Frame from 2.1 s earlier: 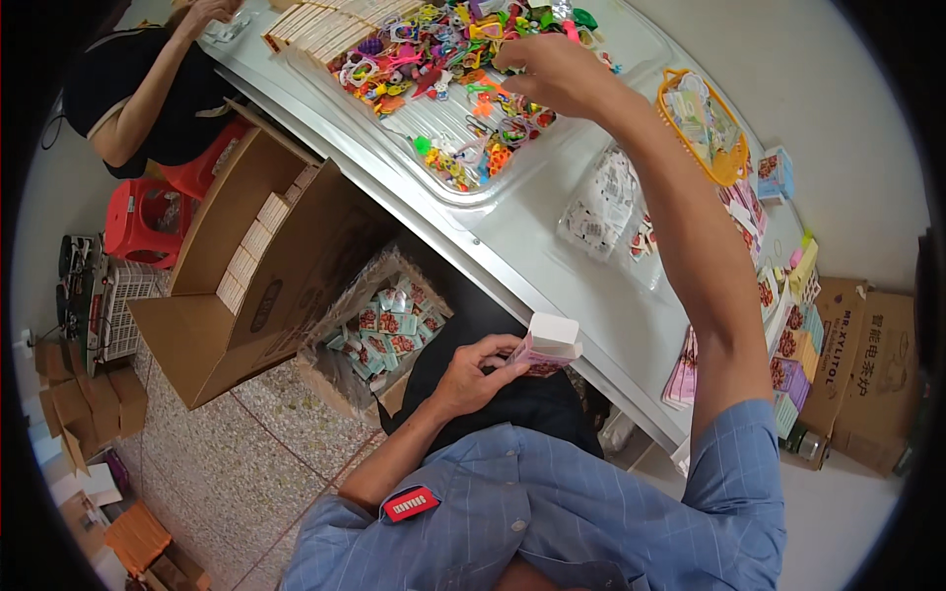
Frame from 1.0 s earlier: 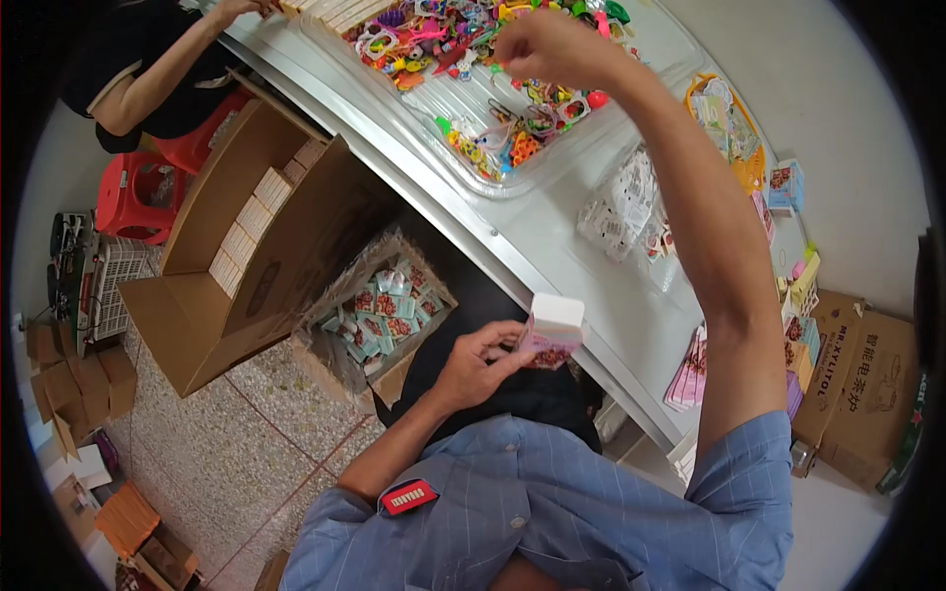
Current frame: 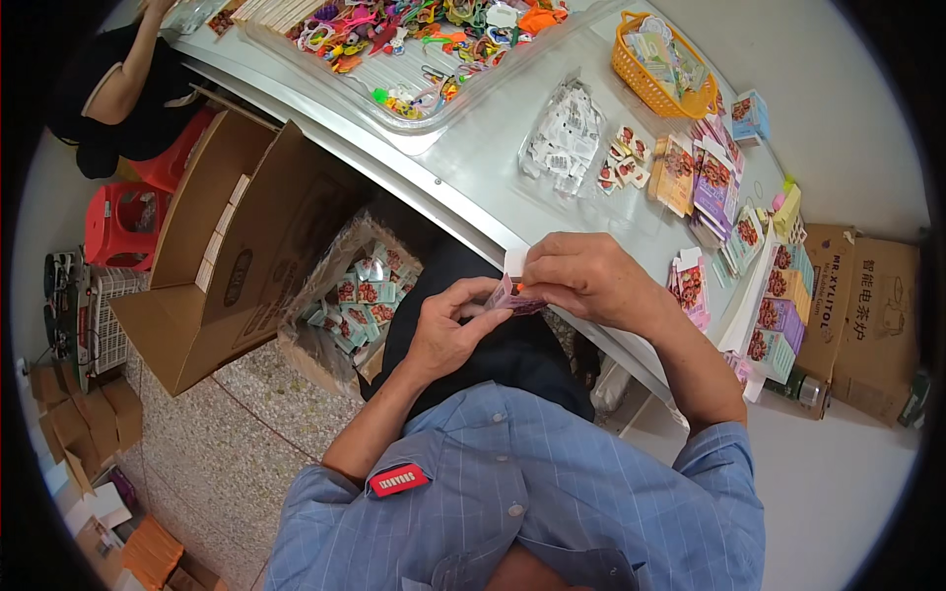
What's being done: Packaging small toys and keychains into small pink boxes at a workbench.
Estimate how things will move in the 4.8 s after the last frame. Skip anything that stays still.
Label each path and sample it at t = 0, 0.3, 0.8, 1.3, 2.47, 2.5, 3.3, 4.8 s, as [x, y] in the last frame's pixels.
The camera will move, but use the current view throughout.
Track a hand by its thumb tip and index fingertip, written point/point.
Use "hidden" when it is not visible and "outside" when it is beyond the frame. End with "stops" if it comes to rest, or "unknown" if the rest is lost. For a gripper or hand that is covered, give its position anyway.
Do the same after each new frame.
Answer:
pink printed box: [514, 295] [519, 294] [512, 294] [526, 270] [577, 251] [577, 251] [481, 356] [473, 373]
small orange toy: [519, 287] [528, 283] [530, 287] [555, 263] hidden hidden hidden hidden
left hand: [504, 313]/[504, 286] [503, 313]/[504, 285] [499, 312]/[498, 284] [516, 294]/[516, 265] [552, 249]/[558, 234] [551, 247]/[558, 233] [465, 342]/[471, 331] [461, 354]/[466, 348]
right hand: [537, 292]/[529, 276] [544, 289]/[531, 274] [540, 299]/[543, 278] [559, 284]/[557, 260] [595, 253]/[579, 241] [595, 252]/[580, 239] [502, 352]/[500, 337] [492, 354]/[483, 346]

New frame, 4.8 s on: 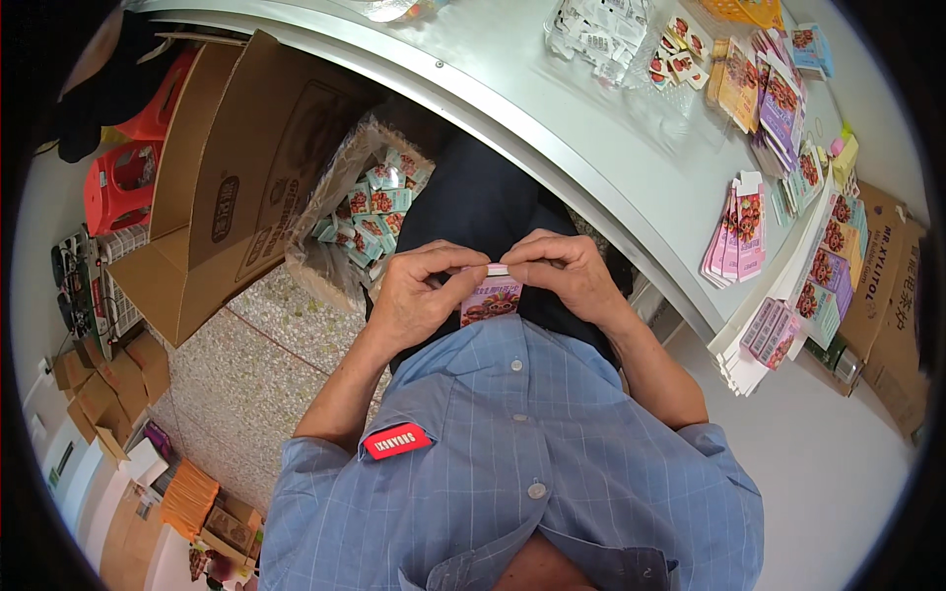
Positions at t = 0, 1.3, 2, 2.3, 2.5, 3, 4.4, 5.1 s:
pink printed box: [491, 295] [488, 256] [788, 352] [793, 347] stops
pink printed box: [746, 225] [746, 225] [746, 225] [746, 225] [746, 225] [741, 236] [497, 287] [496, 289]
left hand: [476, 273]/[483, 265] [459, 247]/[455, 225] [617, 268]/[624, 245] [616, 270]/[620, 249] [611, 268]/[614, 247] [609, 295]/[614, 201] [477, 275]/[481, 243] [478, 268]/[486, 252]
right hand: [514, 274]/[503, 263] [499, 309]/[529, 245] [773, 348]/[794, 348] [782, 328]/[813, 328] [736, 243]/[784, 228] [757, 249]/[758, 235] [514, 269]/[517, 255] [518, 268]/[511, 252]

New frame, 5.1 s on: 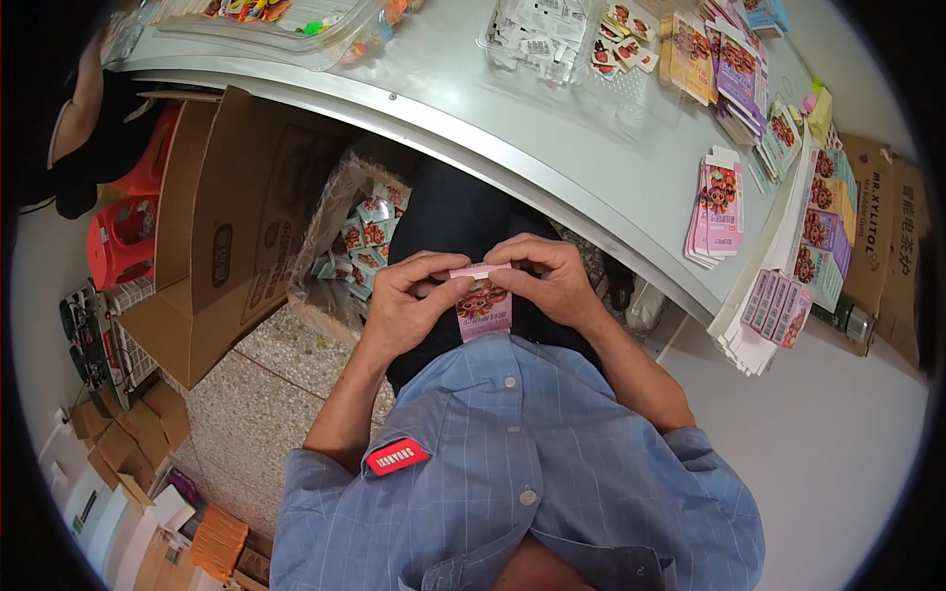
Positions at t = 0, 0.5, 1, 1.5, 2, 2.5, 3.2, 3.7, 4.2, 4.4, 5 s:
pink printed box: [482, 303] [486, 304] [487, 279] [494, 271] [482, 226] [470, 247] [475, 206] [522, 207] [501, 211] [501, 214] [493, 208]
greenish card packet: hidden hidden hidden hidden hidden hidden outside [533, 169] hidden hidden hidden
left hand: [462, 284]/[468, 268] [468, 293]/[472, 277] [453, 312]/[440, 252] [472, 292]/[465, 246] [471, 261]/[442, 201] [460, 273]/[444, 221] [472, 246]/[434, 173] [499, 242]/[487, 154] [479, 247]/[469, 172] [480, 253]/[471, 179] [475, 248]/[460, 175]
right hand: [500, 279]/[491, 265] [502, 283]/[492, 273] [510, 288]/[501, 269] [530, 241]/[519, 224] [639, 77]/[634, 57] outside outside [573, 161]/[576, 135] [636, 74]/[638, 51] [619, 64]/[621, 51] [621, 118]/[617, 105]

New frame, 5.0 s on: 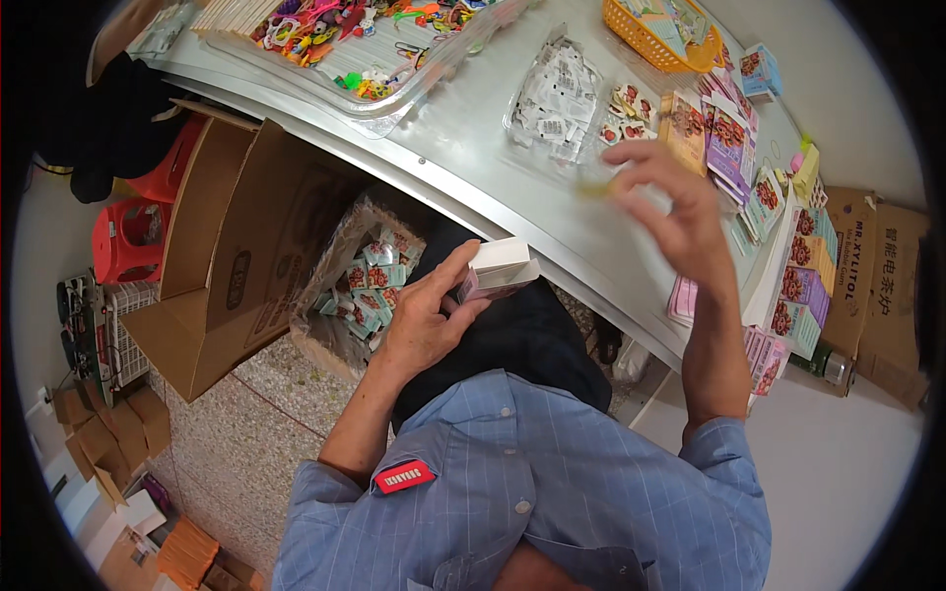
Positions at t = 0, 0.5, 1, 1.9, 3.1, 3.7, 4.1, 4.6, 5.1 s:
pink printed box: [500, 270] [500, 274] [495, 274] [496, 257] [491, 266] [488, 265] [445, 220] [475, 238] [477, 263]
orange toy with yellow loop: hidden hidden hidden hidden hidden outside [475, 5] [503, 227] [489, 261]
left hand: [481, 304]/[474, 239] [481, 311]/[475, 245] [477, 306]/[470, 243] [484, 296]/[464, 225] [480, 300]/[468, 240] [477, 300]/[460, 239] [452, 259]/[406, 199] [474, 261]/[447, 204] [482, 287]/[463, 224]
right hand: [616, 200]/[613, 188] [550, 259]/[543, 239] [567, 133]/[567, 111] [561, 196]/[574, 181] [436, 17]/[437, 5] [432, 8]/[444, 3] [452, 39]/[458, 44] [504, 236]/[503, 215] [507, 272]/[496, 244]

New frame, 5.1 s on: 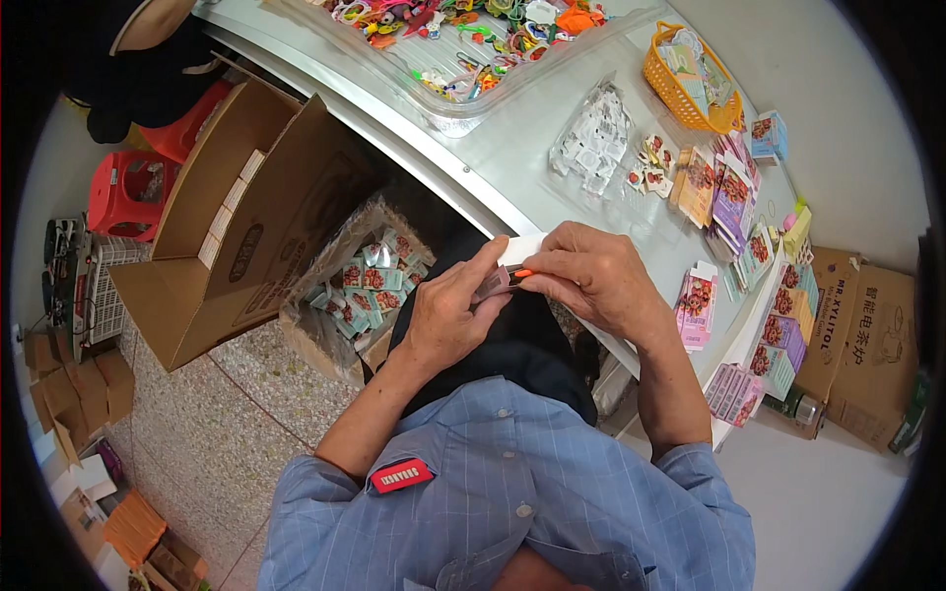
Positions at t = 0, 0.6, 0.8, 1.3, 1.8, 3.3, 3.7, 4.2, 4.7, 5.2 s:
pink printed box: [503, 275] [481, 329] [484, 332] [479, 343] [474, 339] [474, 351] [478, 363] [476, 367] [475, 367] [593, 315]
left hand: [501, 298]/[498, 236] [465, 356]/[457, 287] [467, 363]/[462, 295] [458, 329]/[469, 320] [453, 322]/[465, 314] [462, 341]/[464, 328] [463, 351]/[468, 342] [461, 363]/[466, 349] [463, 363]/[466, 348] [553, 316]/[554, 275]
right hand: [536, 286]/[530, 259] [523, 319]/[513, 301] [511, 330]/[501, 318] [497, 329]/[487, 320] [494, 332]/[483, 317] [491, 332]/[486, 322] [497, 345]/[491, 339] [495, 359]/[490, 347] [492, 359]/[488, 347] [580, 363]/[624, 331]

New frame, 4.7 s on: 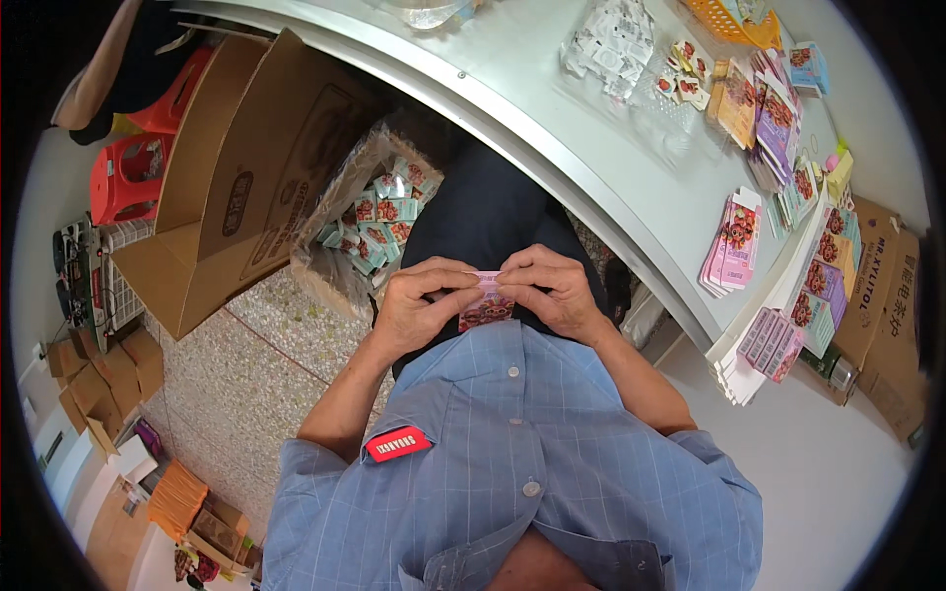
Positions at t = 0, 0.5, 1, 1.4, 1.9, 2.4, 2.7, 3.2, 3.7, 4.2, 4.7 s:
pink printed box: [486, 300] [617, 239] [793, 362] stops
pink printed box: [738, 236] [738, 236] [738, 236] [738, 236] [710, 242] [545, 269] [520, 269] [517, 253] [493, 293] [498, 304] [497, 308]
left hand: [472, 296]/[475, 279] [569, 239]/[568, 190] [603, 276]/[607, 252] [593, 276]/[597, 256] [599, 318]/[605, 201] [544, 310]/[587, 242] [533, 322]/[574, 242] [506, 251]/[473, 197] [478, 286]/[481, 256] [480, 295]/[483, 275] [475, 291]/[482, 281]
right hand: [505, 291]/[500, 277] [604, 296]/[656, 259] [782, 365]/[803, 365] [728, 255]/[772, 248] [723, 257]/[727, 241] [562, 276]/[535, 259] [535, 282]/[523, 261] [539, 259]/[528, 237] [514, 278]/[509, 260] [520, 290]/[516, 280] [515, 285]/[507, 280]

